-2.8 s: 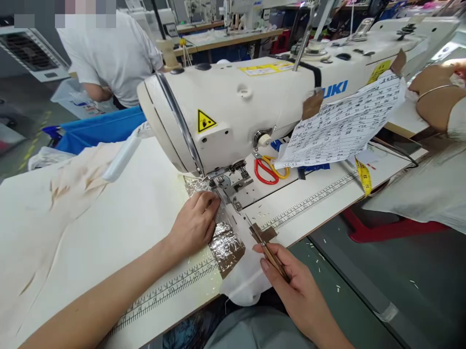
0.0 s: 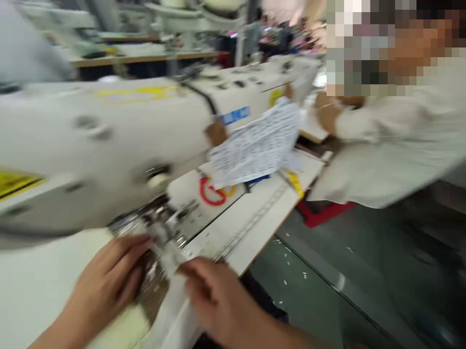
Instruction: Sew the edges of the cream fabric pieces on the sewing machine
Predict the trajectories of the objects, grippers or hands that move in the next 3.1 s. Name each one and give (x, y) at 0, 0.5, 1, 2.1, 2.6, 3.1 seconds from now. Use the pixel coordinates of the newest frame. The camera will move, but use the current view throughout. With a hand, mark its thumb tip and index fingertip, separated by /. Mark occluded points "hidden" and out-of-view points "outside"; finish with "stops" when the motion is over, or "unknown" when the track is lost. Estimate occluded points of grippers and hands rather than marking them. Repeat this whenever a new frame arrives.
wooden-handled awl: (186, 271) (185, 296) (177, 281) hidden (169, 279) (160, 257)
sheer cream fabric piece: (173, 301) (165, 330) (157, 315) hidden (142, 286) (136, 274)
left hand: (137, 265)/(155, 248) (131, 270)/(148, 253) (126, 265)/(144, 245) unknown
right hand: (178, 293)/(168, 282) (176, 311)/(172, 302) (173, 289)/(167, 286) unknown

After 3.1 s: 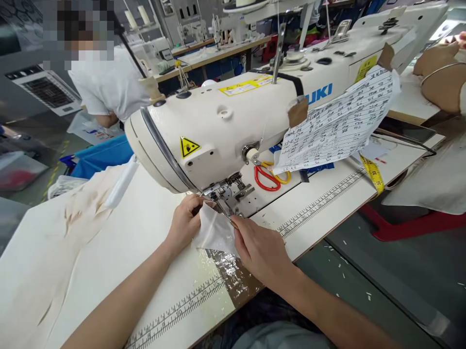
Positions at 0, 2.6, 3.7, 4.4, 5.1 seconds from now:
wooden-handled awl: (232, 222) hidden (255, 265) (253, 266) (244, 245)
sheer cream fabric piece: (215, 231) (219, 232) (233, 263) (237, 262) (238, 255)
right hand: (238, 228)/(231, 218) (235, 233)/(233, 223) (263, 266)/(252, 261) (271, 271)/(251, 260) (262, 256)/(247, 247)

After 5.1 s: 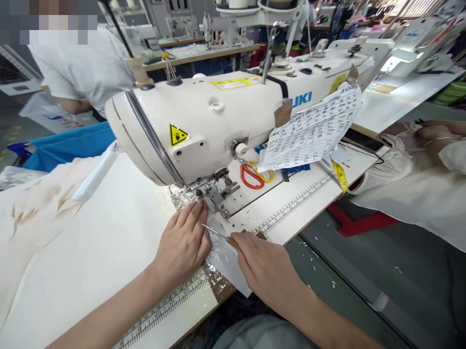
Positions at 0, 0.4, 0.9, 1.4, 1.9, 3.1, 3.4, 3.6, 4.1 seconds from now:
wooden-handled awl: (229, 240) (225, 241) (217, 231) (223, 238) (250, 235) (249, 235) (237, 239) (218, 245) hidden
sheer cream fabric piece: (222, 250) (219, 245) (211, 237) (209, 234) (201, 213) (181, 200) (178, 192) stops
left hand: (207, 230)/(208, 207) (208, 234)/(212, 212) (201, 223)/(204, 204) (205, 225)/(206, 210) (209, 231)/(209, 210) (209, 230)/(207, 208) (205, 223)/(204, 205) (203, 223)/(204, 206) (200, 222)/(203, 206)
right hand: (245, 250)/(232, 242) (238, 248)/(227, 241) (228, 239)/(218, 231) (228, 245)/(218, 243) (247, 239)/(242, 242) (246, 241)/(240, 225) (230, 239)/(220, 232) (212, 240)/(205, 234) (213, 235)/(207, 227)

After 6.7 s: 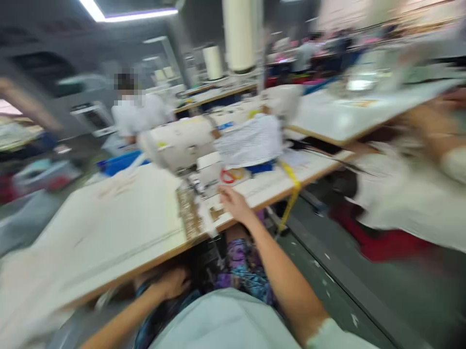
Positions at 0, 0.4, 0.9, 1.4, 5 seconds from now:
wooden-handled awl: hidden (214, 195) (217, 195) (162, 205) hidden
sheer cream fabric piece: hidden hidden (67, 253) (147, 212) (200, 220)
left hand: (206, 283)/(202, 277) (105, 261)/(116, 266) (68, 246)/(70, 250) (173, 228)/(178, 232) (189, 199)/(189, 189)
right hand: (221, 200)/(213, 191) (215, 199)/(212, 194) (215, 197)/(216, 188) (152, 212)/(159, 210) unknown

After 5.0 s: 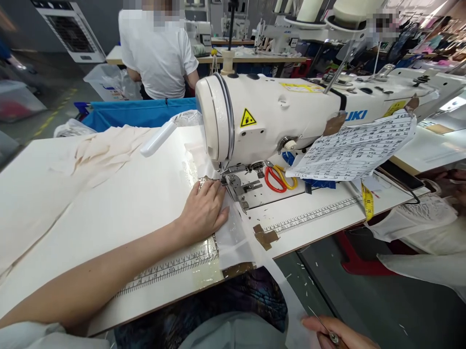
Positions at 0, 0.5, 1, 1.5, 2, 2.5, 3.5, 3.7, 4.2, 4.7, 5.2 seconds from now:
wooden-handled awl: hidden hidden hidden (288, 275) (267, 269) (272, 278) (259, 246) (254, 250) (241, 258) (227, 268) (247, 225)
sheer cream fabric piece: (244, 244) (252, 244) (258, 249) (254, 248) (239, 252) (238, 245) (238, 227) (237, 219) (236, 216) (234, 214) (229, 214)
left hand: (228, 207)/(225, 189) (228, 212)/(230, 197) (230, 215)/(231, 201) (231, 214)/(231, 200) (225, 210)/(227, 196) (223, 203)/(225, 190) (224, 210)/(227, 196) unknown

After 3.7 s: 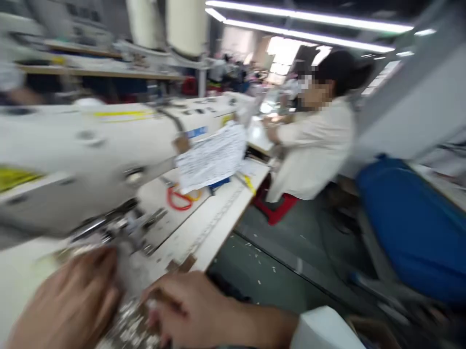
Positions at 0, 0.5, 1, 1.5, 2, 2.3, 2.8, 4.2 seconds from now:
wooden-handled awl: (164, 299) (146, 329) outside (149, 276) (132, 255) (134, 253) (132, 253) (130, 250)
sheer cream fabric piece: (135, 276) (127, 277) (119, 279) (120, 278) (115, 274) (115, 272) (113, 270) (118, 269)

